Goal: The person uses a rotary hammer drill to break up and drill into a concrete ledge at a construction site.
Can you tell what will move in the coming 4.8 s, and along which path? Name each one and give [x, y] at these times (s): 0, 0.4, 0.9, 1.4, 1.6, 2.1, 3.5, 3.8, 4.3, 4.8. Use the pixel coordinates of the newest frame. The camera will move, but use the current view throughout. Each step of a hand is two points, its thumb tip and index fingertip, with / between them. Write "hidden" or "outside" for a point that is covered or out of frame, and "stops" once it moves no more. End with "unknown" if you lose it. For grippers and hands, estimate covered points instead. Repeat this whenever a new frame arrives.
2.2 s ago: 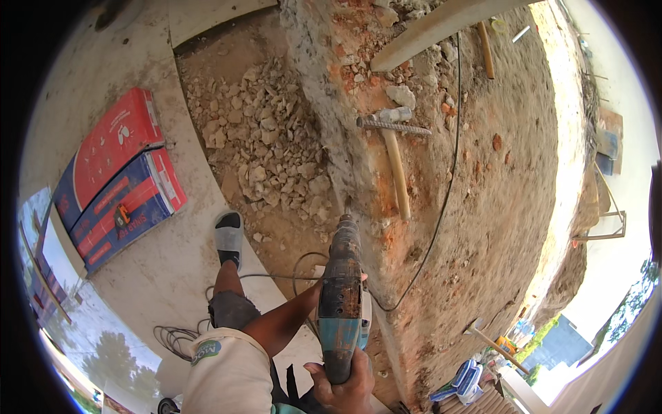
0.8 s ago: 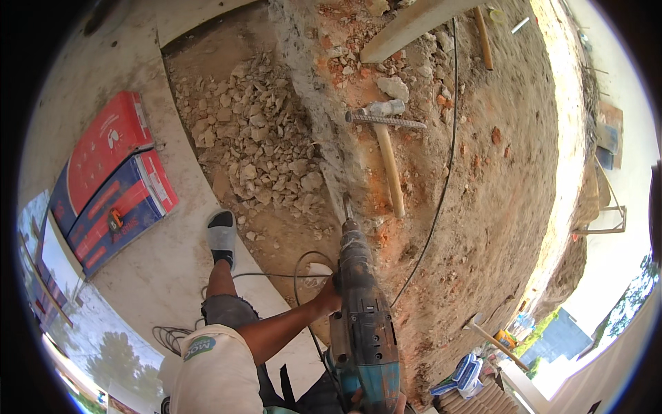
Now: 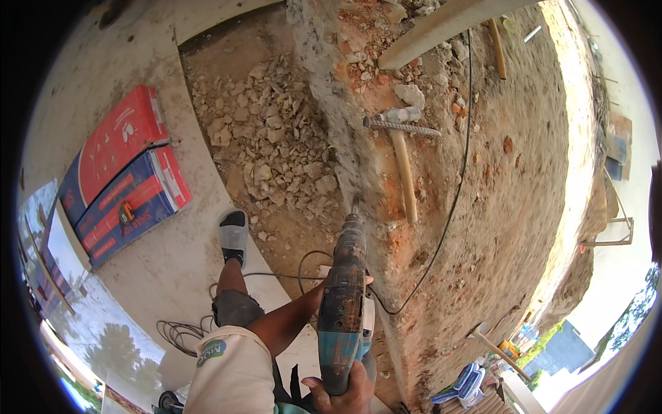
teal rotary hammer drill: [343, 305] [354, 306] [358, 300] [362, 294] [366, 276] [362, 297] [337, 303] [332, 307] [340, 312] [324, 303]
left hand: [363, 279]/[364, 281] [368, 279]/[358, 276] [354, 274]/[351, 267] [345, 260]/[344, 249] [340, 245]/[339, 238] [343, 268]/[335, 264] [337, 251]/[335, 244] [330, 257]/[329, 253] [339, 270]/[340, 263] [336, 276]/[333, 273]
right hand: [308, 381]/[338, 366] [324, 379]/[355, 360] [343, 372]/[369, 355] [367, 347]/[383, 330] [383, 317]/[393, 305] [386, 326]/[394, 316] [333, 364]/[340, 351] [327, 364]/[333, 354] [318, 364]/[330, 356] [289, 354]/[312, 346]

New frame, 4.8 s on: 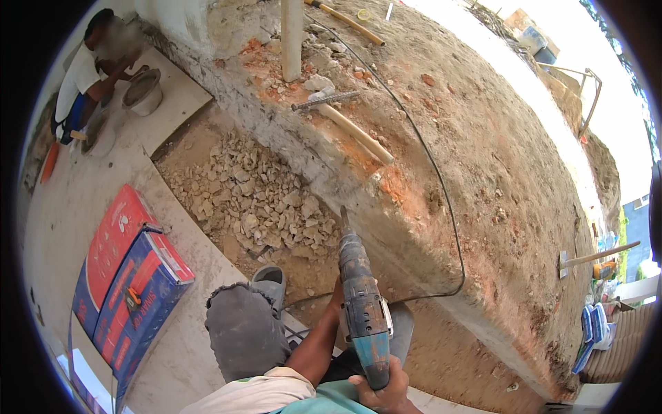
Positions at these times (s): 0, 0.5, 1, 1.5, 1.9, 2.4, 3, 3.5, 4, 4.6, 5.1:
teal rotary hammer drill: [364, 306] [375, 297] [387, 289] [396, 284] [396, 277] [399, 269] [390, 274] [384, 292] [347, 280] [324, 260] [346, 251]
left hand: [369, 284]/[365, 285] [361, 272]/[357, 264] [361, 269]/[360, 265] [370, 264]/[365, 262] [368, 258]/[364, 258] [372, 252]/[368, 254] [363, 256]/[361, 253] [364, 264]/[362, 258] [356, 258]/[372, 258] [335, 247]/[357, 245] [352, 242]/[367, 237]
right hand: [344, 381]/[373, 357] [378, 353]/[397, 343] [409, 330]/[415, 323] [431, 308]/[432, 301] [429, 297]/[431, 292] [431, 283]/[432, 278] [405, 291]/[415, 287] [395, 345]/[410, 331] [324, 353]/[356, 323] [298, 336]/[327, 298] [325, 303]/[354, 276]

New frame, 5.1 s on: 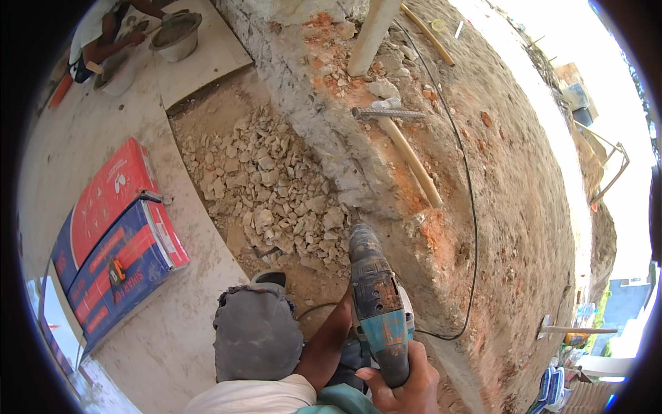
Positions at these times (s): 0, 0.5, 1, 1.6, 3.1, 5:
teal rotary hammer drill: [378, 298] [406, 296] [417, 296] [411, 306] [426, 341] [381, 316]
left hand: [377, 279]/[391, 274] [389, 273]/[387, 267] [387, 268]/[386, 268] [385, 285]/[377, 272] [395, 311]/[385, 313] [384, 304]/[385, 300]
right hand: [364, 371]/[396, 346] [410, 352]/[431, 341] [445, 338]/[450, 326] [447, 348]/[444, 337] [476, 369]/[469, 359] [434, 296]/[432, 288]

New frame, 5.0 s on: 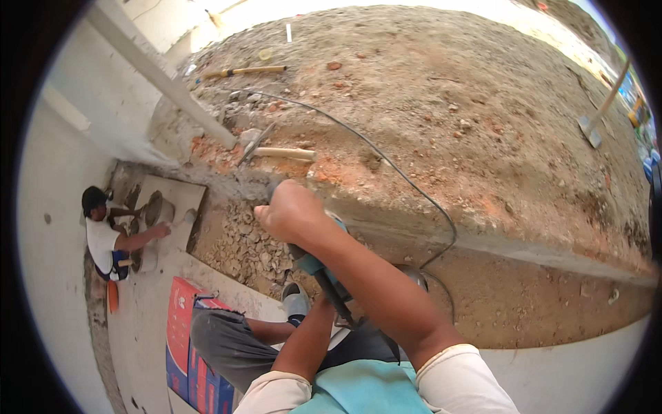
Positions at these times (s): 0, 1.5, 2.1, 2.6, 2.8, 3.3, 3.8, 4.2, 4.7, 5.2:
teal rotary hammer drill: [319, 254] [322, 247] [341, 298] [301, 290] [292, 286] [305, 289] [292, 269] [292, 240] [301, 236] [318, 232]
left hand: [353, 248]/[359, 245] [347, 255]/[370, 257] [366, 286]/[367, 287] [329, 273]/[330, 269] [321, 267]/[322, 259] [326, 272]/[327, 265] [321, 259]/[324, 251] [319, 238]/[324, 235] [325, 236]/[324, 237] [329, 237]/[329, 239]
right hand: [262, 210]/[288, 207] [263, 211]/[290, 213] [280, 290]/[312, 289] [226, 325]/[268, 322] [220, 326]/[260, 322] [246, 333]/[284, 326] [224, 300]/[258, 296] [216, 241]/[256, 247] [228, 232]/[269, 239] [268, 214]/[294, 221]

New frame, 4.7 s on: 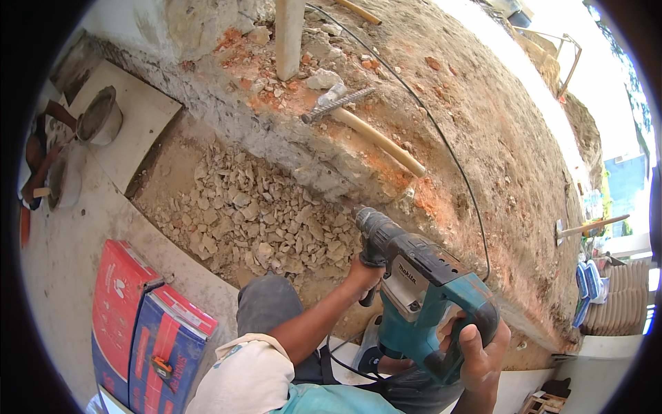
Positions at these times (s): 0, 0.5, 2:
teal rotary hammer drill: [422, 287] [408, 270] [374, 316]
left hand: [386, 263]/[384, 264] [367, 254]/[367, 256] [340, 280]/[333, 275]
right hand: [471, 332]/[461, 320] [450, 279]/[446, 280] [428, 348]/[402, 347]

